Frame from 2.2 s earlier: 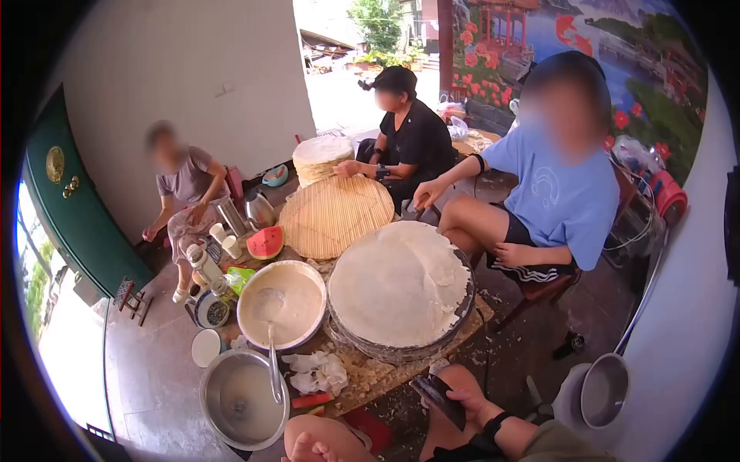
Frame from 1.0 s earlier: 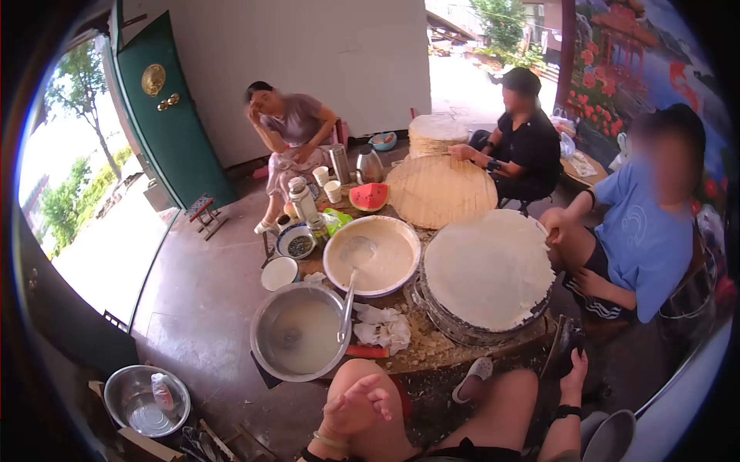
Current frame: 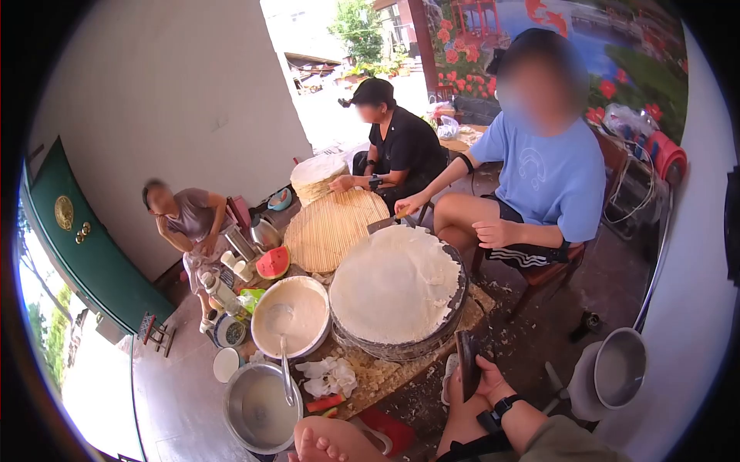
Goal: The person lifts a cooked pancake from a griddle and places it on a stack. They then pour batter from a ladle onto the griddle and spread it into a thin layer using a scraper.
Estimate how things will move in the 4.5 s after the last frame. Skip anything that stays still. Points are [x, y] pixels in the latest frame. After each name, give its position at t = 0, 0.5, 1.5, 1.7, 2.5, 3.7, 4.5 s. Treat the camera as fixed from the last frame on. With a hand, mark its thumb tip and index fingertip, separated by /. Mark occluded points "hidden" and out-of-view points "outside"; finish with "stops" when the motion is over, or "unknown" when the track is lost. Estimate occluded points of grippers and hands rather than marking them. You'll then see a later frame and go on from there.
dark flat batter scraper: [467, 364] [457, 365] [452, 363] [454, 365] [451, 368] [462, 328] [459, 290]
right hand: [479, 357]/[464, 356] [468, 357]/[455, 356] [462, 356]/[450, 356] [463, 357]/[453, 356] [459, 359]/[449, 358] [470, 333]/[470, 320] [471, 295]/[471, 285]

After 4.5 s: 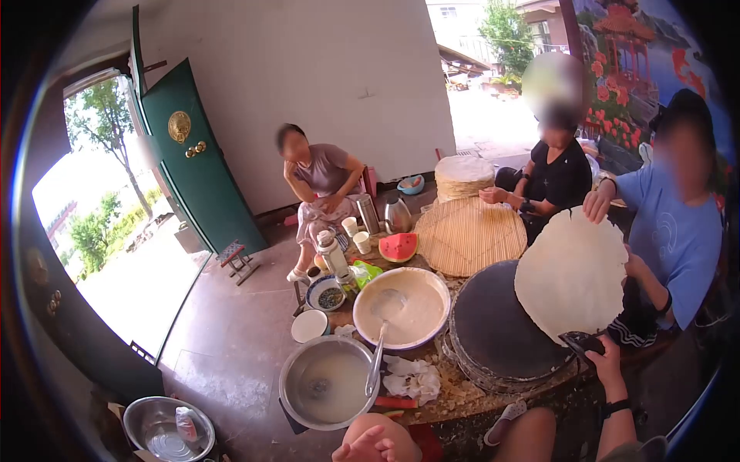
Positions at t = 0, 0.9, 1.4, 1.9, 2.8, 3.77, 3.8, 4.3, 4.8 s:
dark flat batter scraper: [582, 345] [561, 346] [541, 295] [523, 254] [504, 381] [544, 383] [546, 383] [537, 387] [515, 412]
right hand: [589, 354]/[593, 344] [570, 358]/[579, 344] unknown

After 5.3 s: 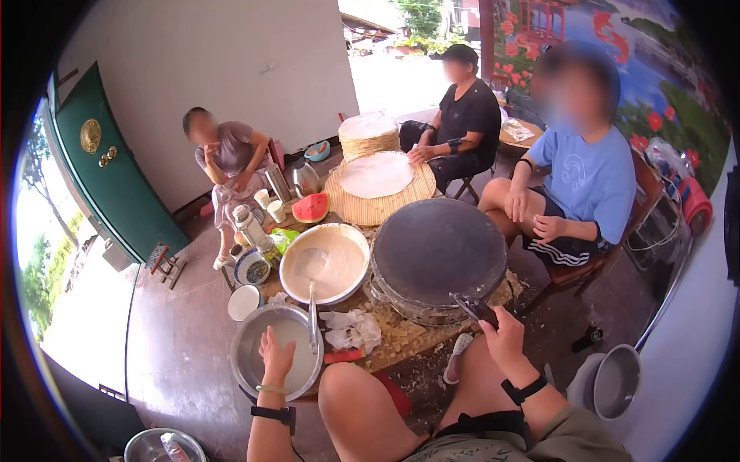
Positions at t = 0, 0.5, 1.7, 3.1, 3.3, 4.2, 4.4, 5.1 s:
dark flat batter scraper: [476, 312] [488, 326] [448, 351] [445, 348] [448, 348] [474, 363] stops
metal ladle: [312, 297] [312, 293] [307, 283] [281, 239] [293, 257] [296, 246] [304, 254] [310, 269]
left hand: [294, 345]/[268, 327] [320, 323]/[322, 329] [299, 323]/[296, 320] [271, 315]/[257, 289] [286, 324]/[276, 302] [301, 308]/[288, 285] [312, 307]/[310, 293] [317, 304]/[318, 306]
right hand: [484, 324]/[492, 313] [496, 333]/[504, 322] [454, 359]/[462, 346] [453, 358]/[458, 346] [455, 360]/[463, 348] [483, 355]/[471, 354] [481, 356]/[470, 356] [479, 355]/[464, 354]

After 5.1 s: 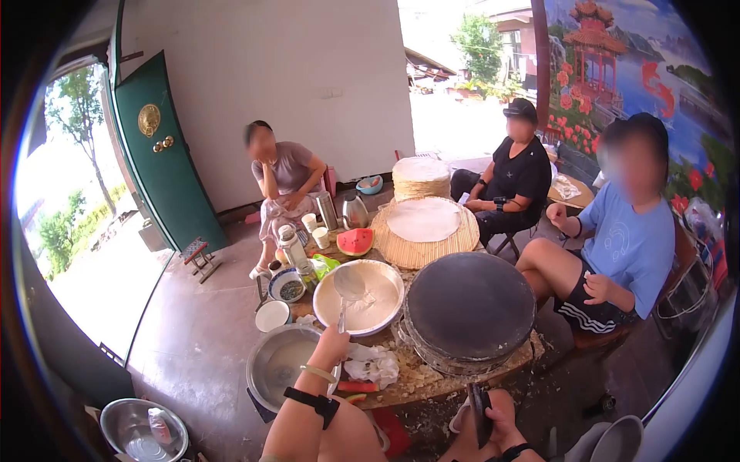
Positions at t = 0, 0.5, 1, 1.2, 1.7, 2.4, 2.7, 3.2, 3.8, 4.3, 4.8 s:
metal ladle: [345, 300] [351, 310] [346, 313] [353, 318] [343, 299] [331, 263] [341, 293] [356, 317] [346, 312] [346, 312] [342, 318]
left hand: [344, 334]/[344, 336] [352, 339]/[352, 341] [349, 350]/[347, 353] [350, 339]/[351, 342] [336, 329]/[335, 331] [334, 327]/[322, 302] [346, 340]/[336, 322] [351, 343]/[352, 346] [347, 336]/[346, 338] stops

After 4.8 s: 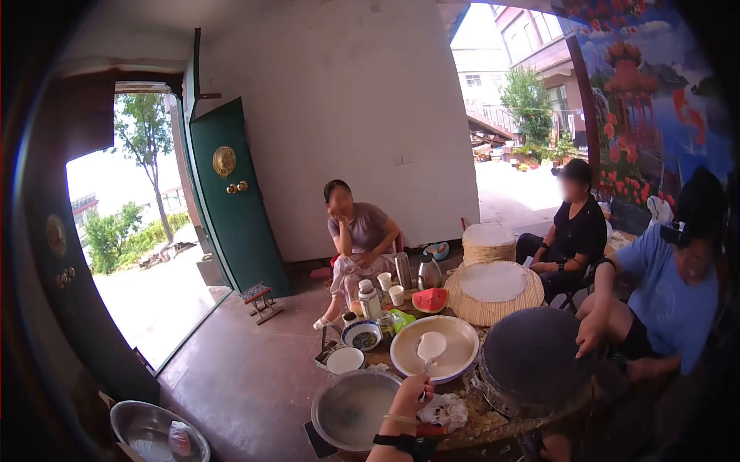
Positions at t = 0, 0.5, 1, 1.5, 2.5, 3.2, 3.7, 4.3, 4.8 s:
left hand: [429, 377]/[428, 379] [430, 378]/[429, 381] [429, 375]/[429, 377] [431, 378]/[432, 379] [440, 376]/[442, 381] stops
right hand: [538, 453]/[542, 441] [548, 442]/[542, 439] stops

